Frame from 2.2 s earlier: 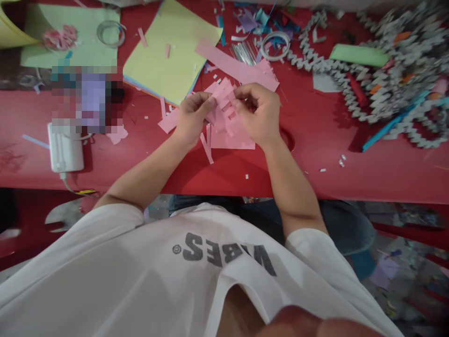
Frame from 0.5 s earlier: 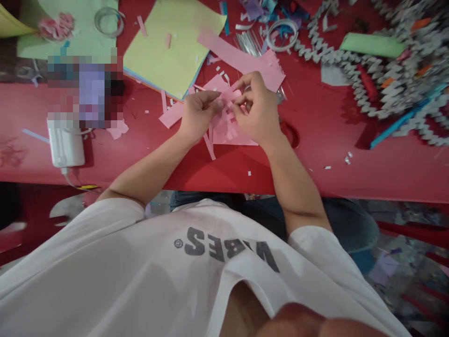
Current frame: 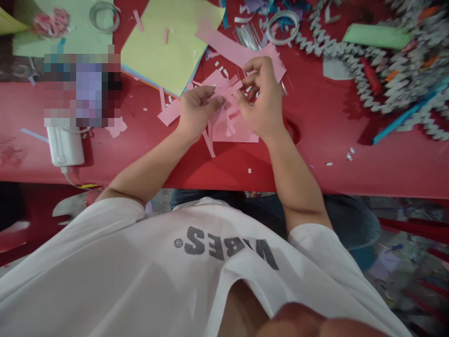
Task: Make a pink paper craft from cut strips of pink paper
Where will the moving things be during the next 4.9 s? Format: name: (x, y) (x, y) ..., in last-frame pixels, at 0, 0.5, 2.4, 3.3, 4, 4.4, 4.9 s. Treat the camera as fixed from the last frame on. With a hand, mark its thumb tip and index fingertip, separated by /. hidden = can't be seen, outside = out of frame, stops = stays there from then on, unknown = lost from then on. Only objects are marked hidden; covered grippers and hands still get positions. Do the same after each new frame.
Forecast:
right hand: (239, 95)/(246, 72) (240, 95)/(246, 80) (232, 93)/(236, 85) (238, 93)/(244, 88) (228, 97)/(238, 83) (228, 94)/(232, 96) (241, 86)/(243, 79)

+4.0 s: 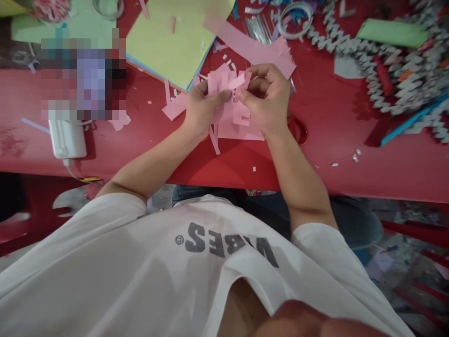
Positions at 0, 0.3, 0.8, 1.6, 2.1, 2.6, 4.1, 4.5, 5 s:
left hand: (230, 93)/(226, 85) (229, 89)/(223, 83) (232, 89)/(226, 84) (227, 91)/(221, 71) (230, 89)/(224, 56) (227, 90)/(220, 55) (229, 92)/(232, 82) (225, 84)/(230, 79) (227, 89)/(232, 77)
right hand: (238, 92)/(249, 77) (238, 88)/(242, 90) (252, 80)/(254, 73) (239, 92)/(244, 90) (243, 87)/(246, 91) (239, 89)/(242, 96) (248, 84)/(246, 89) (243, 92)/(244, 94) (239, 103)/(244, 84)

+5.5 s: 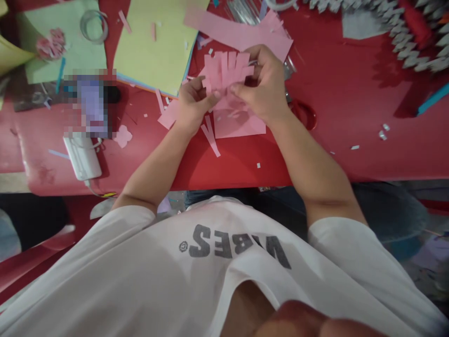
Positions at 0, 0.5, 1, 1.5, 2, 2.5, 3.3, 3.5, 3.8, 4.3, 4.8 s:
woven pink paper strip craft: (227, 81) (224, 78) (226, 84) (223, 86) (224, 85) (225, 85) (225, 91) (226, 93) (227, 95) stops
left hand: (218, 94)/(218, 80) (219, 87)/(220, 88) (217, 90)/(219, 84) (220, 91)/(215, 85) (222, 92)/(216, 91) (221, 94)/(219, 88) (225, 96)/(221, 88) (230, 99)/(224, 88) (231, 102)/(227, 85) (230, 99)/(228, 88) (229, 98)/(230, 90)
right hand: (233, 89)/(241, 63) (234, 82)/(239, 59) (243, 73)/(245, 65) (240, 77)/(239, 82) (241, 82)/(238, 65) (236, 95)/(228, 74) (235, 92)/(236, 89) (235, 97)/(238, 92) (240, 101)/(238, 94) (242, 101)/(239, 95) (239, 96)/(231, 74)

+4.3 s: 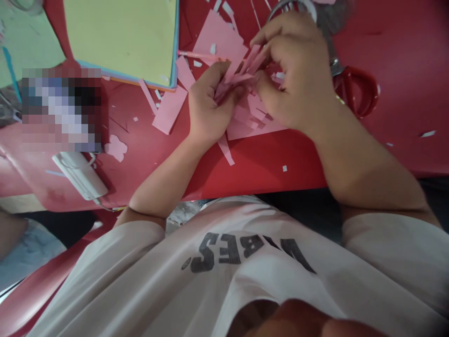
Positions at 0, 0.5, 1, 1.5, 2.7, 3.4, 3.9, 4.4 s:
woven pink paper strip craft: (246, 85) (247, 88) (246, 90) (249, 93) (256, 91) (255, 92) (260, 89) (251, 65)
left hand: (250, 89)/(246, 69) (247, 87)/(249, 71) (248, 79)/(239, 96) (243, 75)/(241, 87) (244, 86)/(248, 77) (244, 89)/(236, 91) (246, 91)/(237, 77) (230, 72)/(218, 59)
right hand: (265, 85)/(262, 77) (268, 85)/(255, 46) (258, 77)/(251, 64) (264, 75)/(253, 50) (270, 68)/(260, 36) (272, 71)/(257, 42) unknown

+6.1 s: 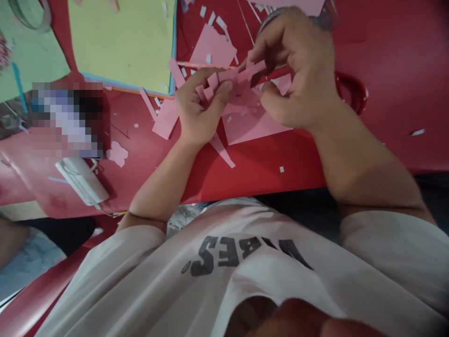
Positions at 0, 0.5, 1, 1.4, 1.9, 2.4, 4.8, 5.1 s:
woven pink paper strip craft: (240, 84) (237, 86) (236, 85) (235, 87) (235, 85) (235, 83) (232, 67) (207, 49)
left hand: (229, 93)/(225, 71) (239, 105)/(230, 69) (239, 99)/(230, 79) (236, 94)/(229, 90) (238, 93)/(230, 85) (235, 91)/(228, 81) (200, 62)/(192, 99) (168, 58)/(182, 91)
right hand: (271, 91)/(250, 63) (260, 71)/(251, 75) (257, 81)/(249, 87) (257, 85)/(249, 84) (258, 83)/(248, 80) (259, 75)/(248, 73) (255, 76)/(248, 51) (239, 93)/(237, 100)

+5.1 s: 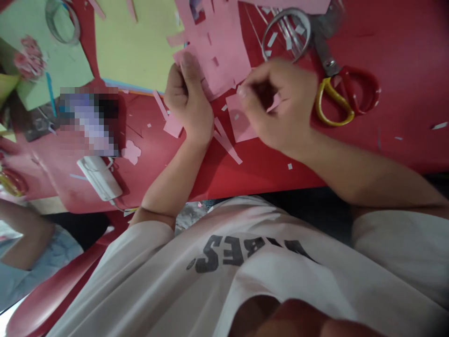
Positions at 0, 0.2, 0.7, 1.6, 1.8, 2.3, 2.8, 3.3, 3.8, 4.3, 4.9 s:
woven pink paper strip craft: (216, 49) (215, 51) (217, 53) (217, 52) (217, 52) (220, 53) (244, 62) (250, 61) (251, 59) (256, 65) (261, 68)
left hand: (181, 58)/(192, 90) (184, 60)/(198, 89) (198, 64)/(204, 94) (194, 65)/(203, 90) stops
right hand: (247, 87)/(245, 94) (226, 103)/(227, 106) (225, 103)/(230, 108) (226, 99)/(233, 105) (228, 96)/(235, 107) (247, 79)/(261, 64) (260, 60)/(271, 60) (262, 56)/(274, 56) (266, 56)/(277, 56) (255, 73)/(267, 54) (265, 59)/(273, 67)

